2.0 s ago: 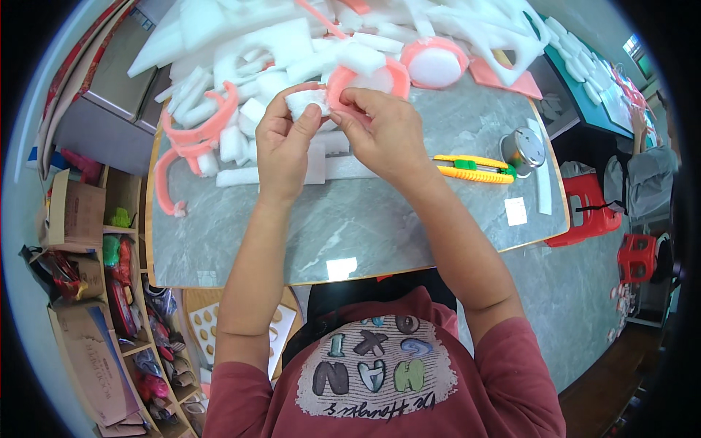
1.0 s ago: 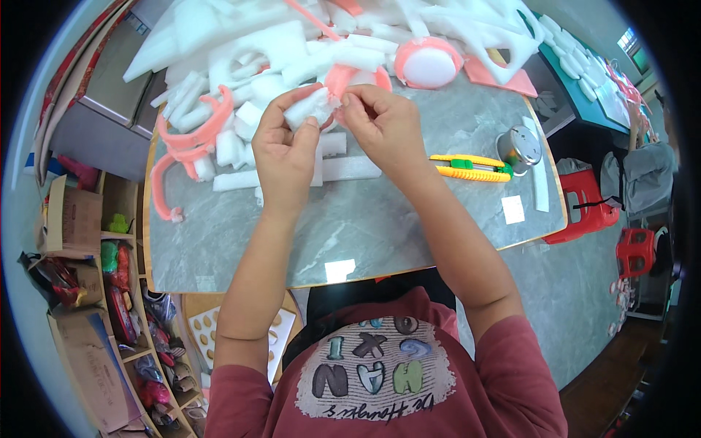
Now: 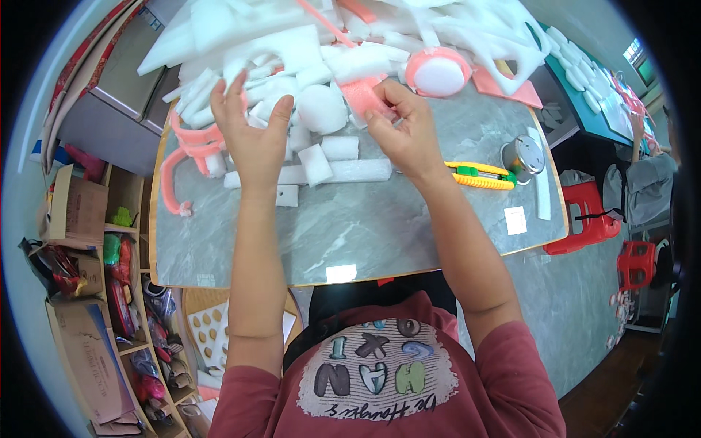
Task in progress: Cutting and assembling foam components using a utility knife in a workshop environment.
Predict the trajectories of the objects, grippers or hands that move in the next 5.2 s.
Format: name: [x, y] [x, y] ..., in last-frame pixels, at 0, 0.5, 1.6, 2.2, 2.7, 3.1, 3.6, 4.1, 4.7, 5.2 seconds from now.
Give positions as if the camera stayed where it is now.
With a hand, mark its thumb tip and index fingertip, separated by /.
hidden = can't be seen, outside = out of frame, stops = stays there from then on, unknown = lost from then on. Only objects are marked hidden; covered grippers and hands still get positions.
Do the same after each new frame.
pink foam ring: [368, 99] [338, 105] [336, 114] [347, 118] [365, 115] [351, 111] [344, 120] [347, 115] [337, 124] [341, 120]
white foam disc: hidden hidden hidden hidden [374, 119] [351, 92] hidden hidden hidden hidden
small white foam block: [358, 64] hidden [298, 107] [313, 99] [320, 107] [319, 124] [315, 124] [322, 119] [305, 124] hidden
left hand: [283, 97]/[242, 76] [330, 121]/[307, 105] [310, 113]/[311, 104] [318, 103]/[316, 112] [347, 142]/[314, 78] [335, 132]/[316, 115] [330, 126]/[322, 119] [337, 120]/[324, 117] [319, 114]/[321, 118] [307, 109]/[319, 117]
right hand: [367, 118]/[372, 110] [354, 142]/[354, 119] [333, 133]/[335, 114] [338, 132]/[342, 97] [351, 138]/[359, 70] [347, 145]/[331, 90] [339, 135]/[333, 97] [346, 127]/[338, 88] [331, 139]/[328, 101] [333, 139]/[331, 93]

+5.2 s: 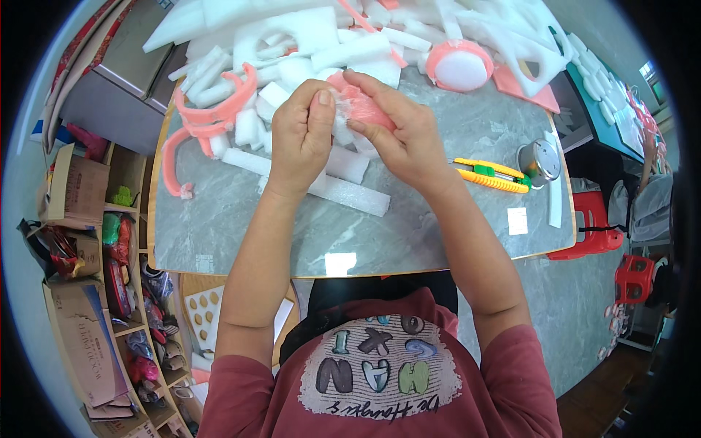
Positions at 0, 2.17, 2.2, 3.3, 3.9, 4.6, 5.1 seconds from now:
pink foam ring: [361, 106] [381, 80] [381, 81] [374, 93] [358, 99] [355, 102] [360, 106]
white foam disc: hidden [382, 79] [382, 81] [377, 88] [351, 95] [355, 102] [360, 106]
left hand: [326, 92]/[338, 101] [355, 95]/[338, 85] [349, 88]/[331, 78] [310, 67]/[325, 43] [350, 104]/[340, 69] [364, 109]/[351, 72] [364, 122]/[350, 71]
right hand: [352, 126]/[353, 77] [417, 63]/[403, 61] [412, 65]/[399, 63] [382, 89]/[401, 75] [376, 92]/[376, 94] [384, 83]/[374, 85] [391, 79]/[388, 101]

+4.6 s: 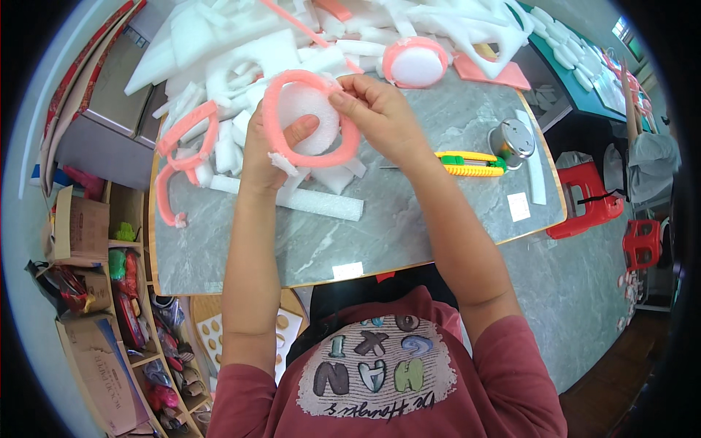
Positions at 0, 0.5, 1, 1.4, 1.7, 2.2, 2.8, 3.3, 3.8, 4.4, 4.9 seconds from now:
pink foam ring: [311, 118] [317, 120] [322, 123] [346, 112] [447, 64] [323, 118] [290, 99] [292, 103] [303, 83] [244, 80] [251, 92]
white foam disc: [307, 118] [313, 121] [305, 124] [295, 137] [260, 117] [274, 128] [291, 141] stops
left hand: [317, 123]/[304, 90] [322, 135]/[304, 89] [311, 143]/[295, 90] [298, 160]/[294, 111] [265, 143]/[257, 93] [286, 103]/[271, 70] [259, 94]/[257, 94] [269, 98]/[269, 95] [262, 93]/[272, 85] [209, 104]/[231, 88] [235, 106]/[240, 99]
right hand: [333, 95]/[328, 98] [340, 90]/[344, 111] [336, 94]/[335, 114] [339, 102]/[324, 114] [403, 54]/[381, 57] [330, 107]/[332, 90] [317, 149]/[312, 100] [338, 140]/[311, 100] [337, 102]/[342, 74] [330, 147]/[318, 115] [316, 172]/[303, 157]

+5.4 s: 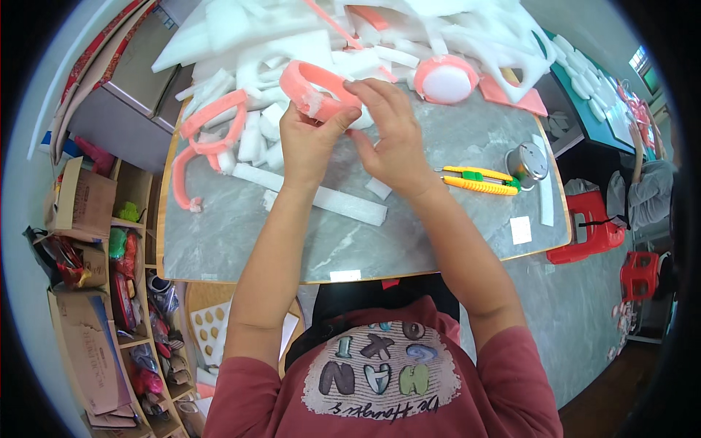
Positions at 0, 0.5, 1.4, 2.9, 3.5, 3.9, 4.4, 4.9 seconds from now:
pink foam ring: [320, 93] [363, 116] [366, 144] [212, 152] [350, 221] [353, 224] [350, 220] [349, 220]
long white foam strip: [312, 194] [312, 194] [312, 194] [305, 192] [313, 148] stops
yellow and green utility knife: [480, 181] [480, 181] [480, 181] [480, 181] [466, 183] [475, 187] [447, 258] [413, 284]
left hand: [355, 111]/[336, 99] [354, 108]/[317, 74] [352, 120]/[358, 123] [189, 173]/[165, 148] [364, 259]/[367, 251] [320, 251]/[309, 245] [357, 255]/[352, 248] [364, 252]/[357, 248]
right hand: [355, 128]/[351, 91] [380, 106]/[381, 83] [380, 99]/[368, 115] [352, 217]/[336, 206] [470, 170]/[467, 158] [479, 198]/[483, 172] [456, 281]/[462, 230] [434, 313]/[415, 261]

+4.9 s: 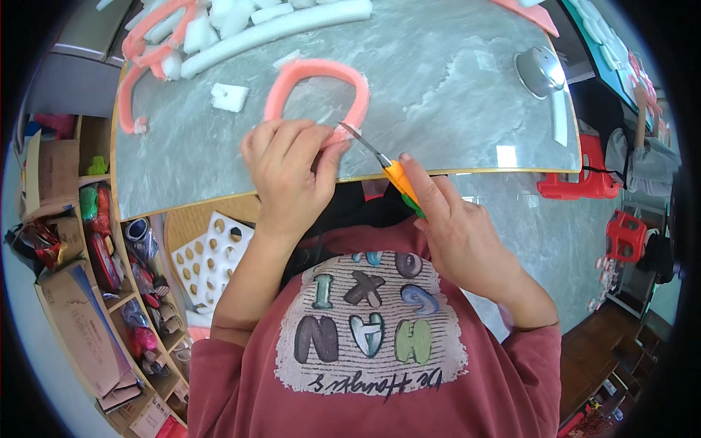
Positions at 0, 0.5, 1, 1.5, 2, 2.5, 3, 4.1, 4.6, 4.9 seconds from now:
yellow and green utility knife: [407, 186] [401, 181] [408, 179] [407, 175] [401, 166] [384, 152] [389, 166] [388, 167] [374, 156] [389, 174]
left hand: [340, 145]/[329, 139] [339, 144]/[328, 141] [341, 143]/[328, 141] [339, 142]/[328, 143] [336, 140]/[326, 141] [333, 136]/[326, 135] [330, 138]/[325, 134] [330, 134]/[322, 137] stops
right hand: [432, 228]/[409, 156] [433, 222]/[400, 153] [415, 208]/[420, 177] [422, 207]/[418, 166] [420, 198]/[409, 154] [405, 183]/[398, 144] [411, 200]/[404, 161] [403, 201]/[405, 170] [388, 184]/[395, 165] [397, 202]/[406, 183]

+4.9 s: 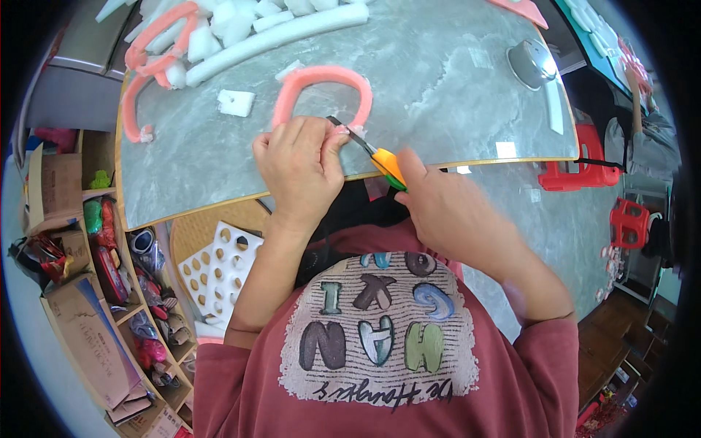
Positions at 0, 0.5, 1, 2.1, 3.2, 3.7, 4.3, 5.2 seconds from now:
pink foam ring: [322, 105] [319, 109] [170, 87] [141, 84] stops
yellow and green utility knife: [394, 171] [405, 211] [471, 116] [473, 89] [493, 30] stops
curved pink foam strip: [158, 25] [158, 25] [158, 25] [145, 9] [145, 38] stops
left hand: [339, 133]/[330, 138] [309, 125]/[302, 129] [81, 145]/[110, 123] [135, 37]/[129, 22] [381, 11]/outside outside outside outside
right hand: [404, 197]/[412, 177] [409, 230]/[419, 206] [454, 105]/[452, 70] [472, 74]/[458, 60] [456, 36]/[465, 15] outside outside outside

